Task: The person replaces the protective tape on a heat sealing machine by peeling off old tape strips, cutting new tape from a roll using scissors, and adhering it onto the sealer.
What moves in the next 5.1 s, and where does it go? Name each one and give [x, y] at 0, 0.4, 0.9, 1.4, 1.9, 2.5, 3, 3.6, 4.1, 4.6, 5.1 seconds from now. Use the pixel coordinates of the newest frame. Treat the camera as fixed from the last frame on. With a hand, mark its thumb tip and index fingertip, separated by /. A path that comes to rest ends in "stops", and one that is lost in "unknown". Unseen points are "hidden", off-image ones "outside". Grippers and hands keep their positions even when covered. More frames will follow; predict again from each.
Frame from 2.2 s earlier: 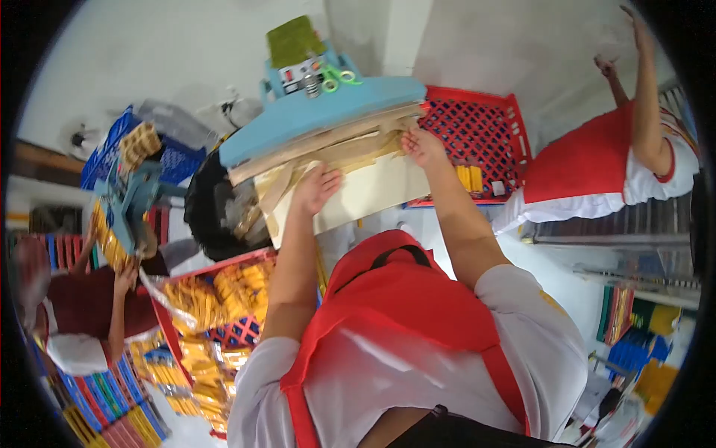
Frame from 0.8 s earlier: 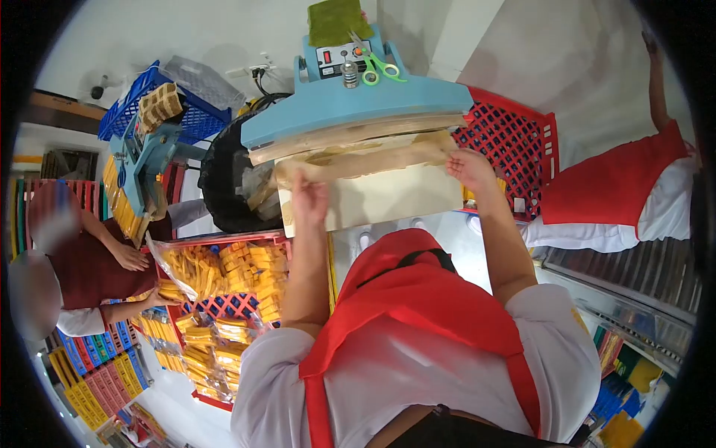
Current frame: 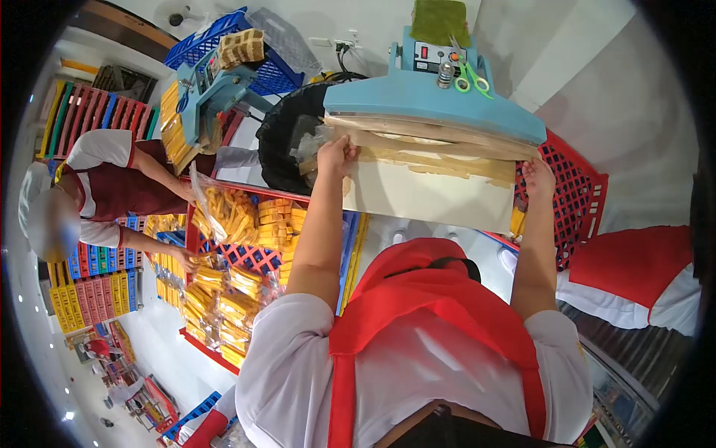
long tan protective strip: [436, 148] [438, 145] [432, 133] [431, 142] [433, 132] [433, 131] [432, 136] [430, 146] [435, 153] [434, 132] [436, 131]
left hand: [344, 135]/[347, 138] [348, 132]/[351, 133] [334, 116]/[333, 121] [333, 114]/[335, 112] [327, 114]/[330, 113] [332, 115]/[333, 113] [333, 113]/[336, 109] [363, 116]/[363, 112] [375, 117]/[383, 117] [359, 121]/[368, 113] [382, 114]/[388, 113]
right hand: [534, 157]/[533, 156] [537, 160]/[536, 158] [528, 153]/[528, 153] [518, 148]/[518, 146] [513, 146]/[514, 145] [519, 146]/[524, 143] [513, 146]/[512, 143] [511, 150]/[510, 147] [487, 149]/[486, 149] [495, 142]/[495, 142] [488, 140]/[484, 137]

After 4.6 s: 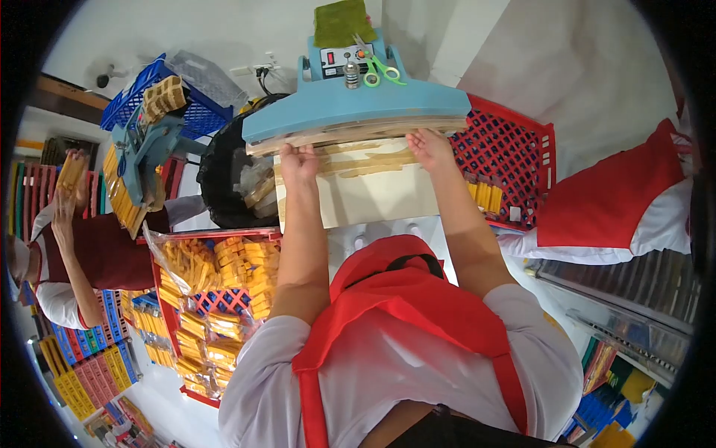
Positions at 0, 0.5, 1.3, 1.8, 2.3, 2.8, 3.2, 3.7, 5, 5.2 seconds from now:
left hand: [281, 144]/[288, 134] [298, 131]/[305, 129] [309, 132]/[314, 127] [317, 132]/[318, 125] [310, 137]/[314, 131] [304, 132]/[308, 127] [282, 143]/[280, 143] [269, 147]/[269, 151] [266, 153]/[270, 152] [267, 153]/[271, 152]
right hand: [419, 127]/[420, 126] [411, 126]/[407, 124] [413, 124]/[410, 121] [414, 123]/[418, 118] [415, 125]/[418, 120] [437, 122]/[441, 122] [440, 124]/[441, 125] [447, 124]/[447, 124] [460, 127]/[457, 129] [461, 125]/[458, 128]

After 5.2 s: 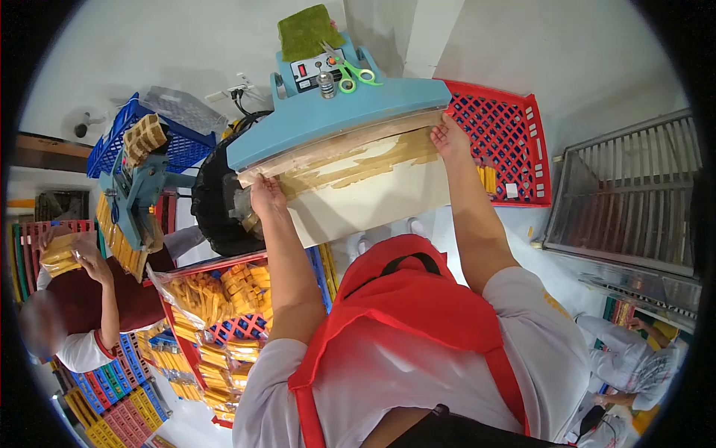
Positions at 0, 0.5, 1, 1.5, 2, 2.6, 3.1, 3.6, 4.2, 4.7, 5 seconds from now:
left hand: [256, 176]/[259, 175] [255, 175]/[259, 177] [254, 175]/[257, 175] [256, 175]/[258, 177] [256, 177]/[258, 175] [255, 179]/[259, 176] [275, 170]/[276, 171] [275, 170]/[276, 169] [276, 168]/[276, 166] [277, 181]/[273, 176] [308, 174]/[292, 156]
right hand: [444, 114]/[442, 118] [440, 112]/[439, 115] [438, 119]/[438, 117] [440, 118]/[439, 119] [440, 120]/[439, 119] [440, 121]/[441, 121] [429, 127]/[431, 127] [430, 124]/[429, 125] [413, 132]/[413, 127] [317, 179]/[318, 147] unknown

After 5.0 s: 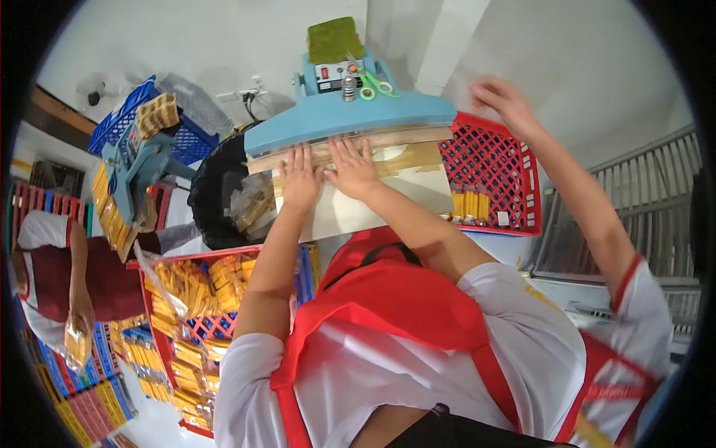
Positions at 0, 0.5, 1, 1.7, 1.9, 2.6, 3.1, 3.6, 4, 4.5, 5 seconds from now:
left hand: [319, 167]/[306, 147] [314, 168]/[300, 147] [309, 173]/[293, 151] [307, 177]/[290, 158] [306, 178]/[290, 158] [271, 162]/[274, 165] [275, 164]/[278, 165] [281, 170]/[289, 178] [328, 151]/[328, 152] [318, 155]/[306, 163] [316, 156]/[306, 163]

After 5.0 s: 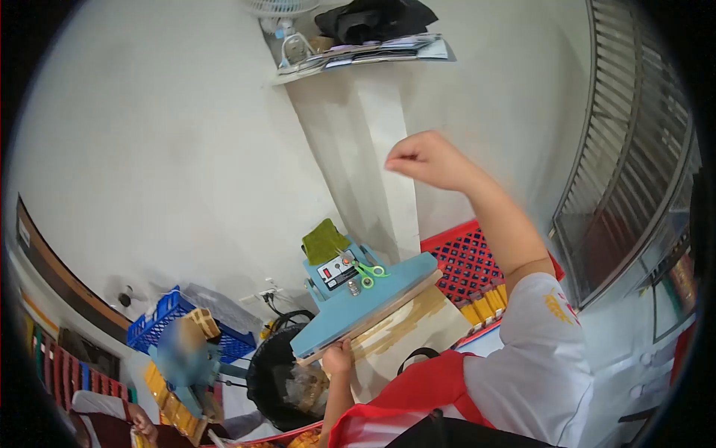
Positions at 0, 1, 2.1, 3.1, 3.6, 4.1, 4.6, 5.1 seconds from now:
long tan protective strip: [375, 317] [363, 329] stops
roll of brown packing tape: [321, 45] [321, 45] [311, 51] [317, 34] [252, 258] [244, 309] [257, 307] [263, 306]
left hand: [348, 340]/[342, 347] [328, 308]/[329, 310] [326, 308]/[325, 307] [326, 309]/[326, 310] [248, 282]/[252, 266] [252, 323]/[243, 310] [258, 331]/[232, 329] [277, 323]/[263, 319]
right hand: [392, 164]/[394, 166] [342, 37]/[331, 30] [309, 56]/[313, 51] [308, 12]/[315, 17] [276, 254]/[281, 250] [267, 308]/[272, 305] [282, 318]/[281, 309] [286, 318]/[284, 311]

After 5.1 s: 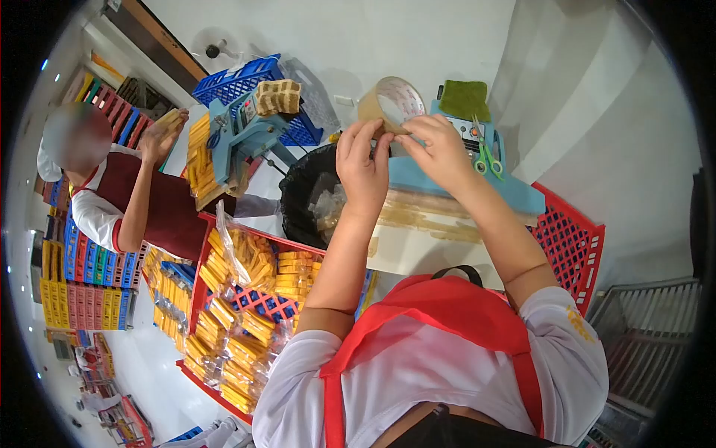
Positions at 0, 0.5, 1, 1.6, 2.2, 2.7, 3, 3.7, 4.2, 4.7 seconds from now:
roll of brown packing tape: [390, 108] [399, 133] [374, 137] [376, 168] [371, 196] [392, 210] [404, 218] [422, 230] [414, 216] [406, 211]
left hand: [388, 137]/[378, 122] [384, 147]/[379, 142] [357, 144]/[353, 142] [354, 162]/[353, 160] [340, 176]/[339, 177] [341, 180]/[346, 179] [350, 187]/[342, 168] [299, 198]/[290, 184] [289, 190]/[290, 188] [298, 179]/[298, 177]
right hand: [404, 139]/[406, 130] [407, 153]/[410, 151] [380, 157]/[387, 154] [372, 177]/[386, 179] [364, 200]/[365, 199] [403, 208]/[395, 205] [399, 218]/[401, 217] [419, 228]/[433, 229] [418, 232]/[422, 227] [405, 215]/[412, 217]

